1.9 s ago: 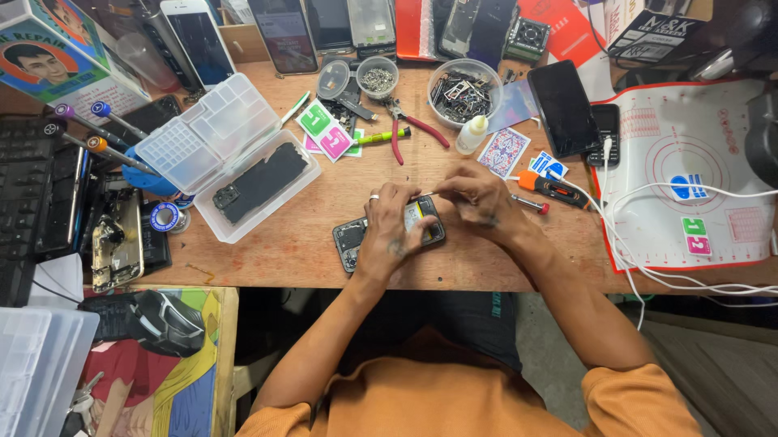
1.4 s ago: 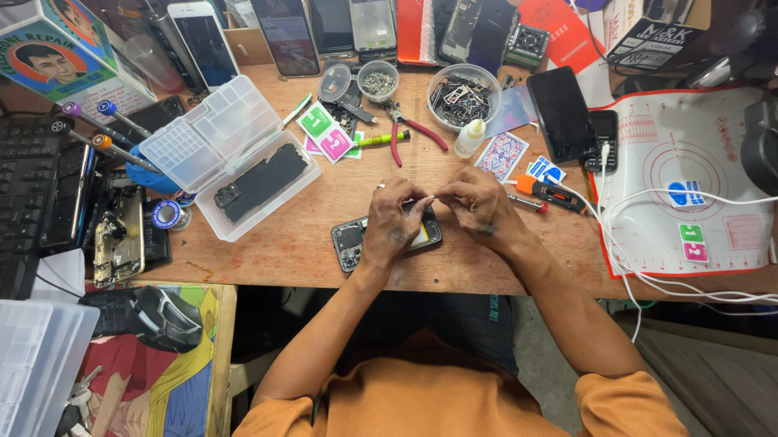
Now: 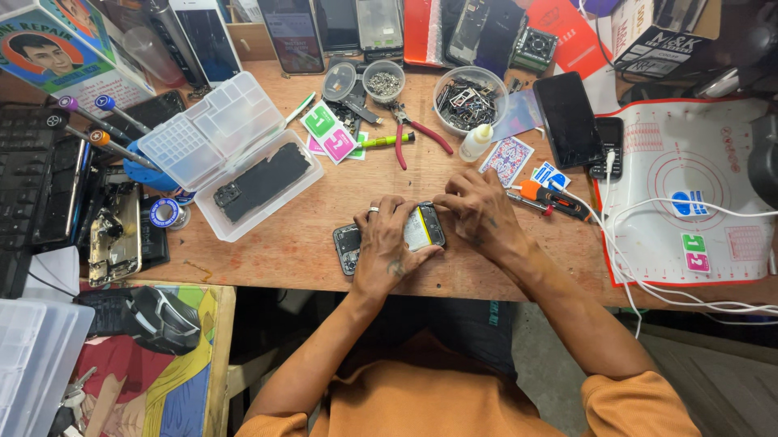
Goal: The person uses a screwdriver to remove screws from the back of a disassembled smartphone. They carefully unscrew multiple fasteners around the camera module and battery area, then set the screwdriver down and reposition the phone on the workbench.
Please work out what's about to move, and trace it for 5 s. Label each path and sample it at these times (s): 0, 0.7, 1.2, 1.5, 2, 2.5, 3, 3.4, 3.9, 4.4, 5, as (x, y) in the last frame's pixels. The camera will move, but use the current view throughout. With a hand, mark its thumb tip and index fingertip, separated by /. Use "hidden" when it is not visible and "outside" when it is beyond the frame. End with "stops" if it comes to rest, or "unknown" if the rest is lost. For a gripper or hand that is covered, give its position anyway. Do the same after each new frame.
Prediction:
left hand: (444, 254)/(415, 203) (444, 252)/(415, 200) (442, 252)/(413, 200) (442, 252)/(415, 201) (444, 249)/(416, 196) (430, 200)/(423, 196) (422, 196)/(420, 195) (415, 194)/(414, 193) (375, 179)/(375, 205) (392, 312)/(386, 307) (411, 257)/(404, 250)
right hand: (443, 210)/(438, 203) (444, 207)/(432, 197) (439, 207)/(433, 198) (438, 207)/(432, 198) (442, 205)/(422, 195) (450, 198)/(442, 190) (448, 204)/(439, 196) (450, 208)/(434, 198) (445, 205)/(436, 196) (434, 198)/(430, 188) (431, 206)/(426, 190)

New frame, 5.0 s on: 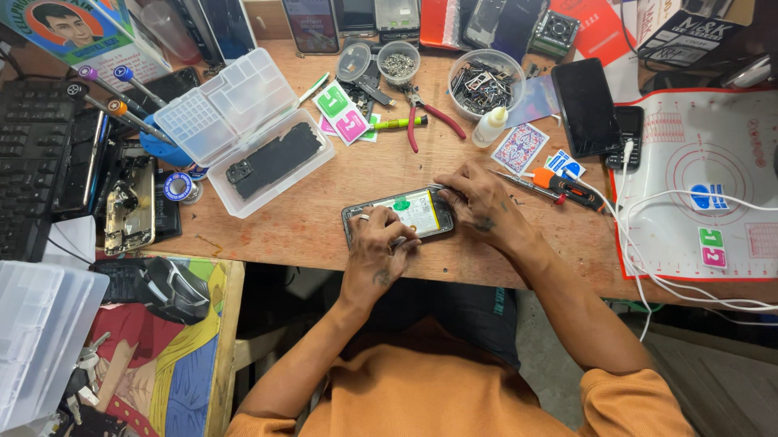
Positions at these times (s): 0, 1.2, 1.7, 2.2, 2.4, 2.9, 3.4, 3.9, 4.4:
opened smartphone with exposed battery: (397, 218) (403, 220) (406, 205) (394, 213) (392, 212) (405, 210) (402, 210) (396, 205) (393, 206)
red-capped precision screwdriver: (534, 188) (534, 188) (534, 188) (517, 182) (517, 184) (466, 192) (481, 181) (460, 170) (431, 159)
metal tweezers: (438, 186) hidden hidden (514, 186) stops
left hand: (419, 245)/(412, 237) (392, 256)/(358, 203) (391, 204)/(358, 165) (381, 185)/(365, 154) (413, 198)/(360, 152) (427, 223)/(383, 157) (414, 239)/(406, 167) (415, 242)/(398, 180) (435, 238)/(405, 179)
right hand: (442, 195)/(437, 178) (429, 231)/(440, 189) (435, 221)/(448, 200) (517, 191)/(521, 172) (521, 194)/(528, 181) (474, 199)/(472, 189) (489, 189)/(482, 164) (455, 178)/(456, 162) (429, 165)/(442, 121)

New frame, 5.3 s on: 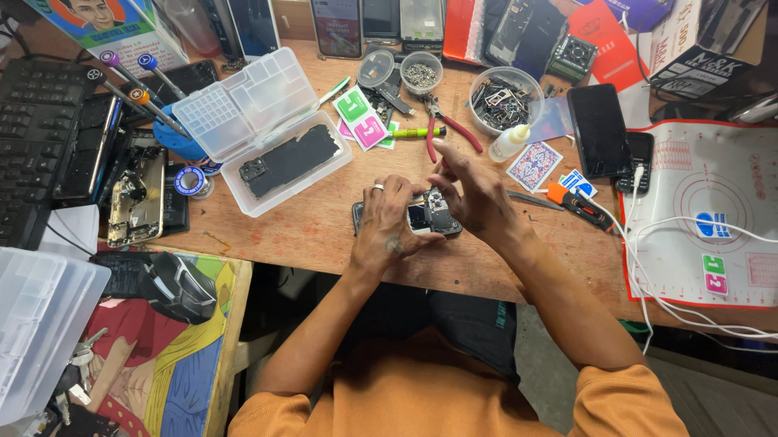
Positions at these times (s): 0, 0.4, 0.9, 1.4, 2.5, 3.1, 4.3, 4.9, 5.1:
red-capped precision screwdriver: (442, 174) (434, 179) (442, 178) (446, 174) (445, 175) (456, 169) stops
left hand: (443, 242)/(422, 188) (445, 241)/(425, 186) (445, 247)/(427, 191) (438, 219)/(425, 191) (419, 197)/(425, 187) (426, 199)/(426, 193) (423, 186)/(418, 191) (320, 148)/(318, 151) (320, 147)/(318, 150)
right hand: (429, 179)/(438, 140) (432, 187)/(426, 154) (437, 186)/(435, 153) (442, 180)/(446, 147) (437, 186)/(449, 153) (447, 180)/(463, 141) (453, 176)/(473, 137) stops

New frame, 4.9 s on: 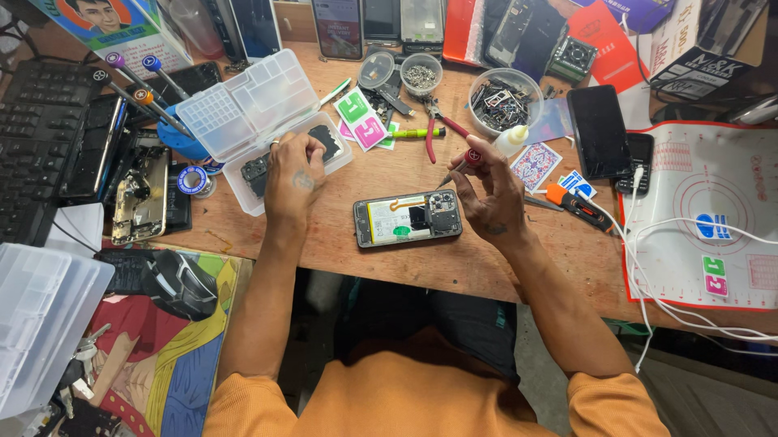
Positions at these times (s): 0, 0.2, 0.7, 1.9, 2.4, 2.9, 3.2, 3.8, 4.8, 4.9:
red-capped precision screwdriver: (459, 169) (459, 170) (454, 174) (445, 179) (449, 175) (451, 174) (451, 174) (458, 173) stops
left hand: (320, 150)/(318, 152) (320, 148)/(319, 151) (451, 239)/(428, 191) (456, 240)/(430, 191) (462, 234)/(437, 188) (452, 221)/(434, 190) (453, 218)/(433, 189) stops
right hand: (452, 175)/(469, 137) (453, 175)/(470, 137) (449, 177)/(460, 145) (438, 185)/(443, 158) (446, 180)/(449, 155) (449, 177)/(453, 149) (449, 178)/(453, 152) (451, 177)/(461, 148) (453, 176)/(465, 142) (454, 175)/(466, 141)

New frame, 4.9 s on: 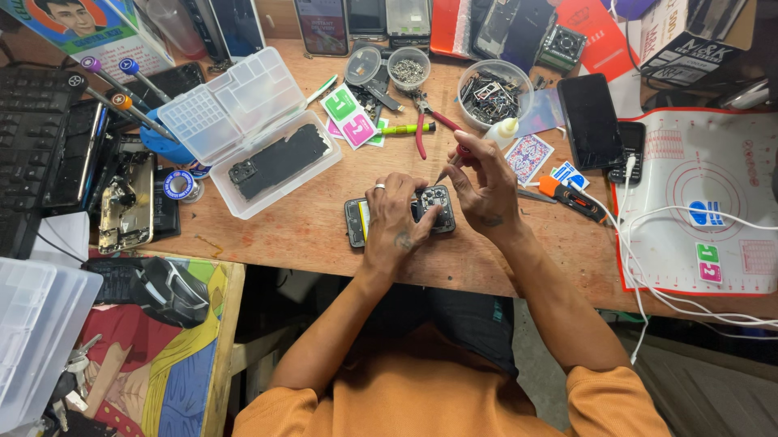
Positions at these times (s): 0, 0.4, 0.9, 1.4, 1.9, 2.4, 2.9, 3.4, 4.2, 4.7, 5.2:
left hand: (442, 209)/(425, 185) (433, 187)/(427, 188) (432, 191)/(429, 181) (427, 185)/(423, 182) (313, 144)/(307, 147) (394, 176)/(377, 156) (453, 242)/(430, 183) (450, 238)/(429, 184) (447, 235)/(428, 184) stops
right hand: (444, 170)/(456, 134) (450, 167)/(463, 131) (453, 165)/(470, 127) (454, 164)/(470, 127) (452, 167)/(467, 129) (450, 167)/(462, 130) (453, 167)/(461, 133) (444, 173)/(454, 144) (438, 180)/(443, 154) (449, 168)/(453, 139) (444, 175)/(452, 142)

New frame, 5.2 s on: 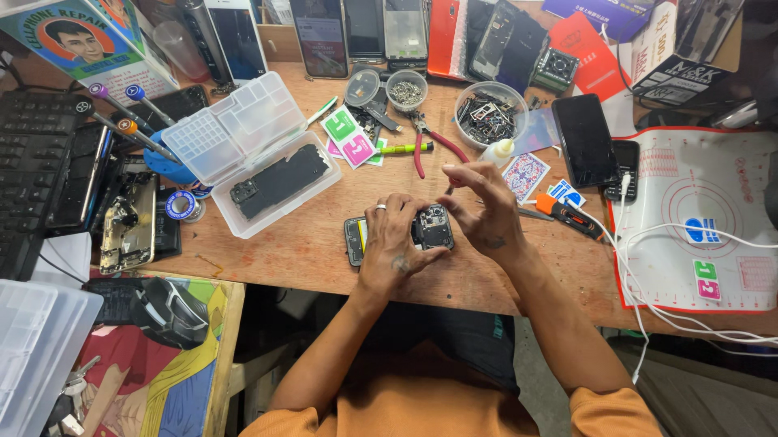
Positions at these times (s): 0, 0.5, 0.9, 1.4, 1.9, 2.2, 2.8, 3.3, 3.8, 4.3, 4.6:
red-capped precision screwdriver: (452, 187) (452, 188) (452, 185) (457, 182) (457, 184) (455, 185) (456, 184) (462, 181) (465, 180) stops
left hand: (446, 254)/(428, 203) (448, 252)/(428, 203) (450, 254)/(427, 204) (446, 236)/(425, 205) (440, 228)/(425, 204) (439, 229)/(424, 204) (438, 214)/(433, 206) (439, 206)/(438, 199) (439, 209)/(435, 198) (431, 201)/(427, 194) (402, 183)/(399, 189)
right hand: (443, 197)/(451, 166) (449, 191)/(455, 161) (447, 193)/(454, 159) (452, 187)/(461, 153) (451, 188)/(458, 155) (450, 189)/(457, 156) (453, 186)/(462, 153) (458, 185)/(468, 151) (458, 185)/(471, 149) (464, 181)/(478, 145) (465, 181)/(480, 145)

